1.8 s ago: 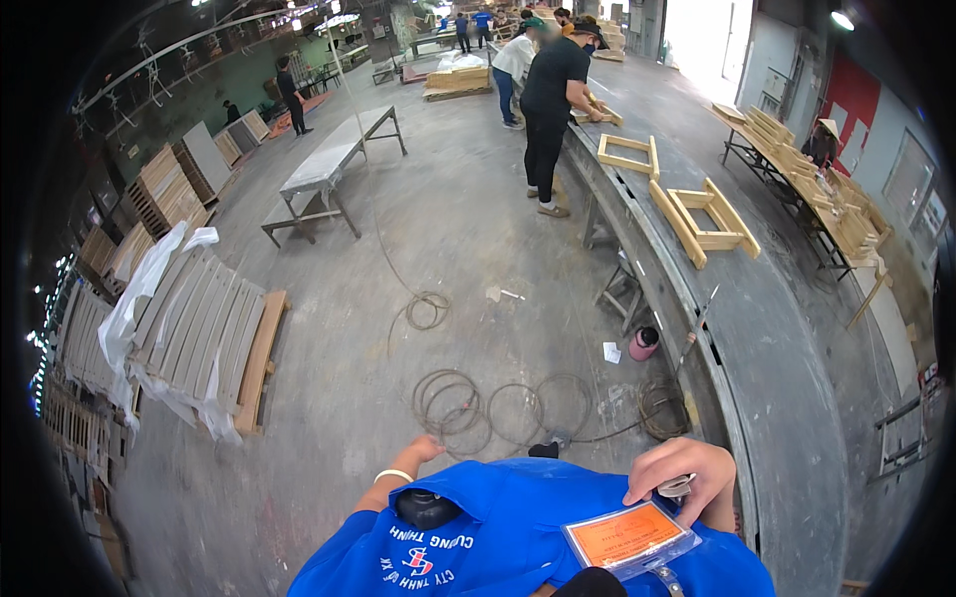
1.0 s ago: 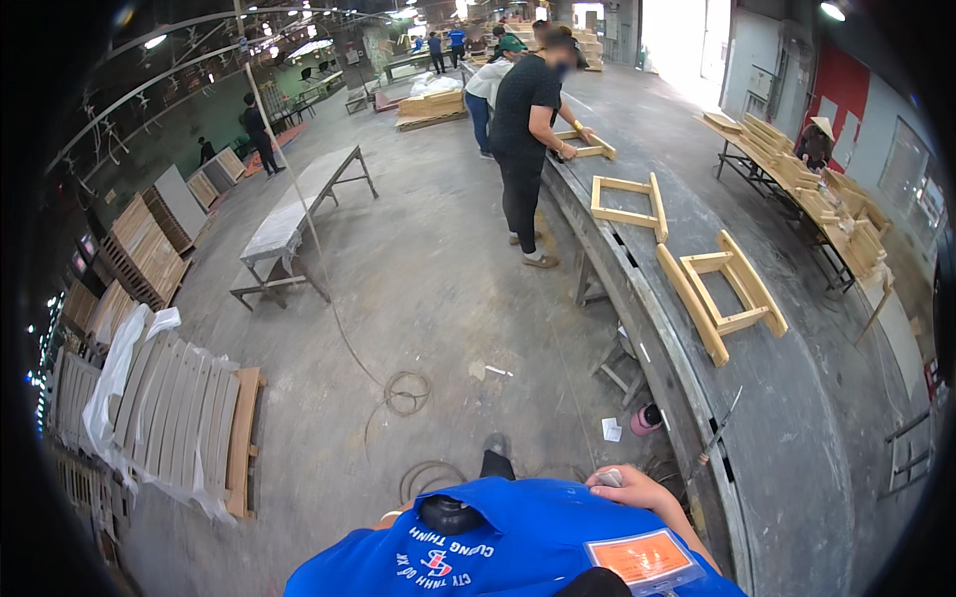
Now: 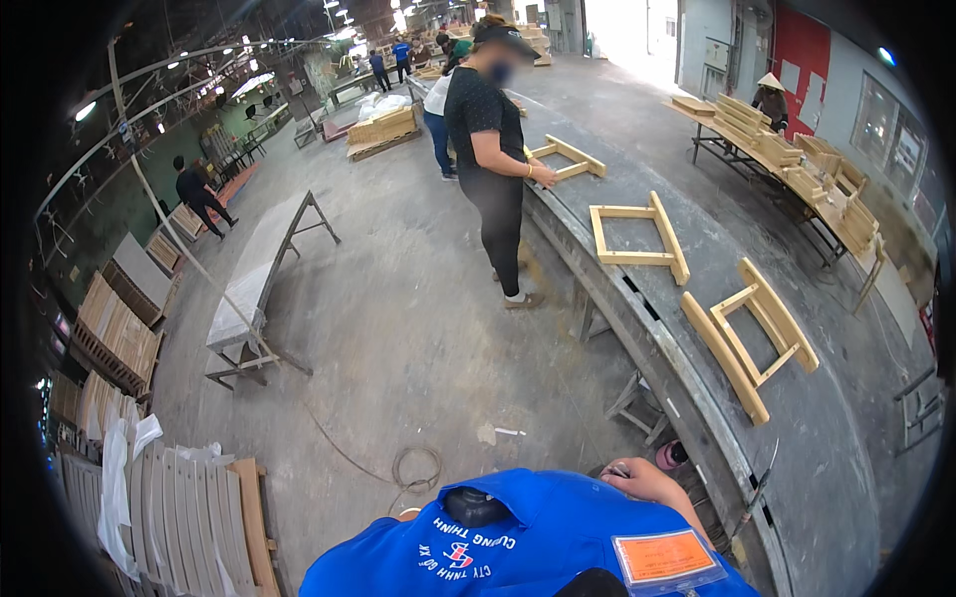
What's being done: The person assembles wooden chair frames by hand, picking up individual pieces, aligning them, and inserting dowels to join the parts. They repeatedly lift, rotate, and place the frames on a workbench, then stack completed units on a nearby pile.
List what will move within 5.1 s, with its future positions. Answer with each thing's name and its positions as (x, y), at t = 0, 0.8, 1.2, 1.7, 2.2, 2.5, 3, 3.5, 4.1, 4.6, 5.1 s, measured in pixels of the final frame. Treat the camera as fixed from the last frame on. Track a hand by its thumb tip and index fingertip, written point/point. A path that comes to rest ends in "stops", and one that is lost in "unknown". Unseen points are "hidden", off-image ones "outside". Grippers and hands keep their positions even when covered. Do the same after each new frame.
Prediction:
air blow gun with hose: (748, 506) (748, 506) (748, 506) (748, 506) (748, 506) (776, 485) (720, 372) (697, 361) (692, 363) (704, 359) (676, 340)
small piece of sandpaper: (618, 472) hidden hidden hidden hidden hidden hidden (704, 382) hidden hidden hidden
left hand: (463, 496)/(458, 499) (535, 443)/(530, 443) (560, 413)/(557, 414) (559, 414)/(549, 417) (571, 403)/(558, 405) (574, 401)/(563, 402) (684, 348)/(685, 327) (679, 363)/(667, 353) (676, 340)/(665, 333) (684, 328)/(676, 327) (643, 278)/(639, 270)
right hand: (604, 479)/(604, 477) (744, 390)/(744, 392) (786, 453)/(786, 458) (753, 513)/(755, 516) (732, 511)/(745, 506) (763, 495)/(767, 495) (712, 393)/(714, 388) (690, 388)/(690, 376) (684, 385)/(678, 382) (693, 381)/(690, 382) (673, 358)/(669, 364)

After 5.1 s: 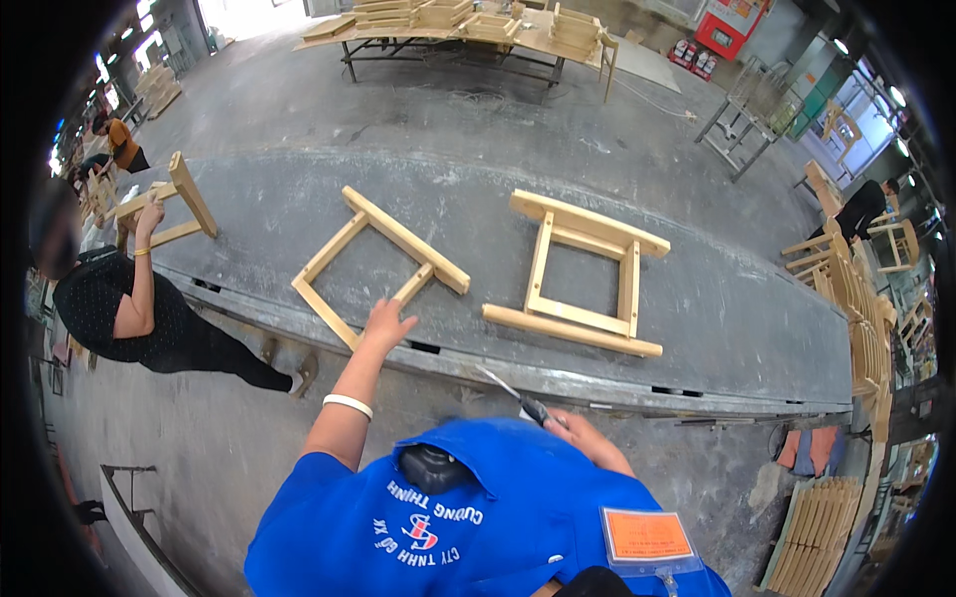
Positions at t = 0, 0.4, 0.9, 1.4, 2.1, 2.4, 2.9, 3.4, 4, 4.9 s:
single wooden chair side frame: (373, 269) (377, 265) (400, 266) (401, 267) (407, 266) (409, 267) (413, 270) (401, 272) (404, 243) (392, 238)
air blow gun with hose: (533, 409) (549, 372) (513, 275) (458, 317) (356, 286) (360, 236) (375, 308) (451, 346) (514, 358) (466, 346)
left hand: (415, 322)/(402, 313) (391, 328)/(385, 326) (431, 326)/(425, 319) (432, 326)/(425, 329) (354, 289)/(349, 286) (360, 285)/(355, 266) (358, 290)/(357, 265) (393, 349)/(395, 328) (403, 268)/(384, 252) (416, 210)/(394, 215)
right hand: (545, 425)/(537, 417) (560, 391)/(563, 387) (518, 282)/(531, 291) (468, 328)/(486, 332) (368, 296)/(392, 302) (375, 245)/(396, 254) (389, 311)/(407, 323) (452, 350)/(467, 362) (517, 373)/(521, 377) (477, 372)/(479, 351)

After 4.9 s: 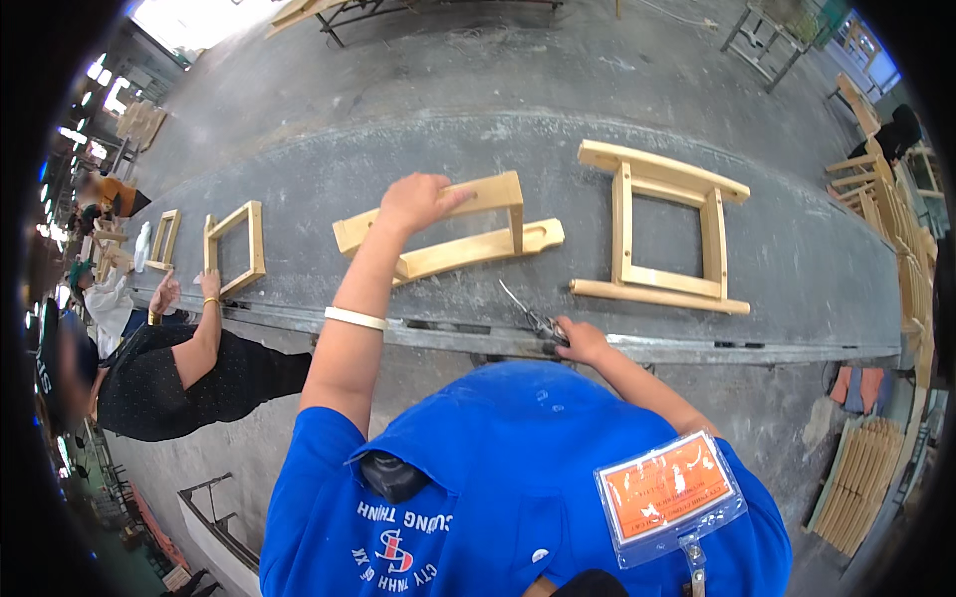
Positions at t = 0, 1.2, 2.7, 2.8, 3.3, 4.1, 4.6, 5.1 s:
single wooden chair side frame: (445, 228) (466, 239) (469, 276) (468, 280) (427, 263) (375, 187) (357, 182) (355, 164)
air blow gun with hose: (547, 328) (746, 353) (738, 337) stops
small piece of sandpaper: hidden hidden (603, 176) (606, 176) (608, 200) (509, 244) (486, 227) (465, 214)
left hand: (470, 195)/(441, 201) (463, 190)/(437, 197) (442, 334)/(428, 311) (437, 342)/(423, 318) (337, 287)/(315, 250) (457, 271)/(448, 234) (436, 279)/(416, 250) (398, 255)/(388, 249)
right hand: (559, 350)/(558, 326) (718, 364)/(732, 352) (581, 190)/(606, 176) (582, 195)/(601, 183) (590, 224)/(578, 214) (481, 274)/(460, 231) (451, 270)/(442, 240) (430, 271)/(421, 244)

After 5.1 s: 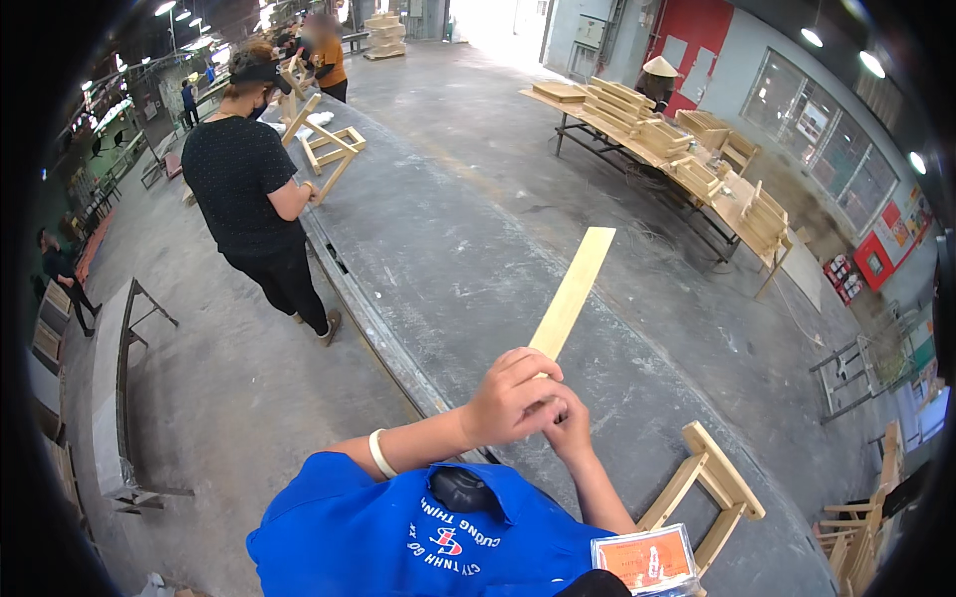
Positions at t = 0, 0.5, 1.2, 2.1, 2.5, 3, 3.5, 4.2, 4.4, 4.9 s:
single wooden chair side frame: (568, 306) (575, 313) (559, 304) (571, 325) (573, 324) (593, 328) (621, 353) (555, 326) (541, 323) (503, 278)
stacked pair of wooden chair frames: (699, 504) (699, 504) (699, 504) (699, 504) (699, 504) (699, 504) (699, 504) (706, 509) (691, 493) (618, 399)
small piece of sandpaper: (593, 400) (585, 380) (523, 384) (505, 373) (518, 371) (609, 449) hidden hidden hidden hidden
left hand: (560, 399)/(557, 389) (544, 403)/(534, 392) (507, 381)/(505, 369) (494, 367)/(494, 357) (490, 361)/(488, 350) (496, 342)/(496, 329) (520, 369)/(526, 356) (512, 322)/(492, 304) (485, 313)/(470, 297) (429, 275)/(419, 262)
right hand: (531, 411)/(542, 389) (565, 378)/(579, 362) (518, 391)/(522, 380) (519, 387)/(512, 373) (516, 384)/(510, 370) (617, 440)/(612, 437) (689, 494)/(692, 504) (694, 491)/(680, 495) (679, 472)/(667, 477) (580, 382)/(580, 387)

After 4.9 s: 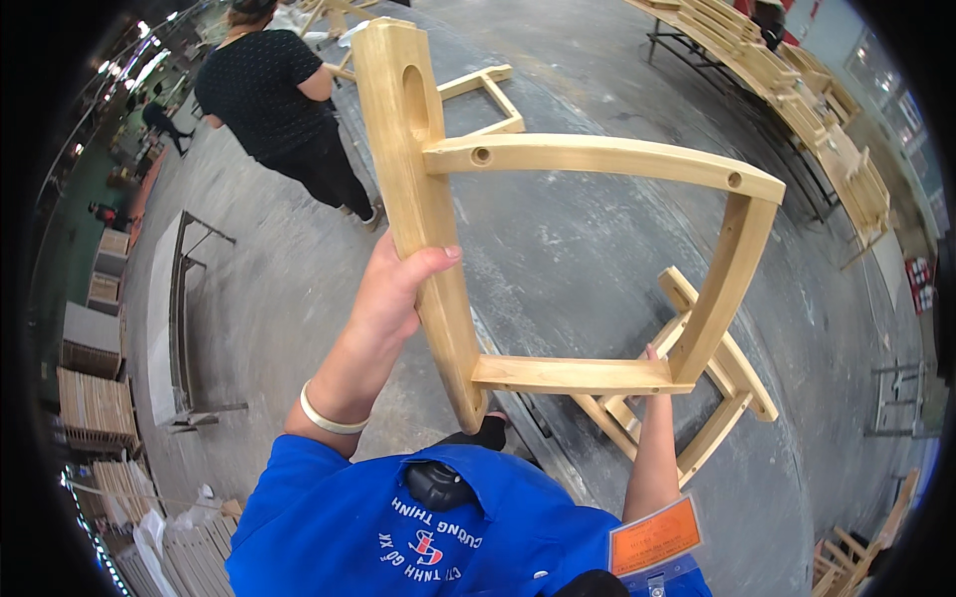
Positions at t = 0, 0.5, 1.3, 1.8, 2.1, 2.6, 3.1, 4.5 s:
single wooden chair side frame: (568, 254) (489, 200) (609, 310) (695, 423) (728, 481) (755, 496) (739, 430) (737, 489)
stacked pair of wooden chair frames: (687, 385) (601, 270) (629, 312) stops
left hand: (453, 249)/(445, 220) (389, 207)/(383, 184) (515, 190)/(518, 181) (554, 213)/(588, 221) (564, 292)/(611, 256) (765, 460)/(759, 287) (705, 508)/(762, 387) (713, 417)/(724, 403)
right hand: (651, 345)/(650, 347) (562, 241)/(568, 249) (742, 351)/(725, 338) (804, 489)/(798, 456) (795, 540)/(803, 498) (802, 551)/(812, 506) (747, 494)/(737, 474) (786, 581)/(795, 536)

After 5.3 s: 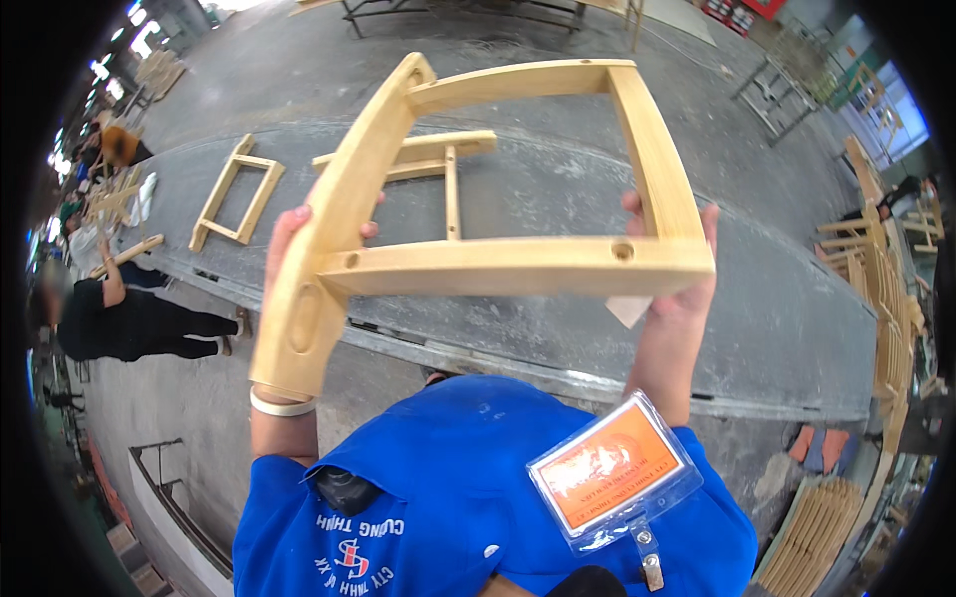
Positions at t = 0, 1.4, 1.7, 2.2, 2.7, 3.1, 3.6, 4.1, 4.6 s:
single wooden chair side frame: (500, 187) (386, 188) (375, 255) (462, 240) (478, 202) (485, 200) (467, 212) (413, 101) (339, 121)
small piece of sandpaper: (627, 309) (593, 269) hidden hidden hidden hidden hidden hidden hidden
left hand: (305, 207)/(361, 178) (299, 237)/(280, 207) (330, 224)/(305, 196) (361, 196)/(350, 167) (392, 169)/(375, 143) (372, 181)/(378, 173) (380, 163)/(374, 127) (349, 178)/(335, 164) (326, 221)/(339, 209)
right hand: (719, 211)/(650, 181) (553, 269)/(556, 228) (549, 243)/(554, 215) (535, 216)/(543, 190) (588, 179)/(601, 155) (600, 208)/(614, 187) (583, 216)/(599, 183) (626, 198)/(635, 168) (448, 297)/(441, 258)

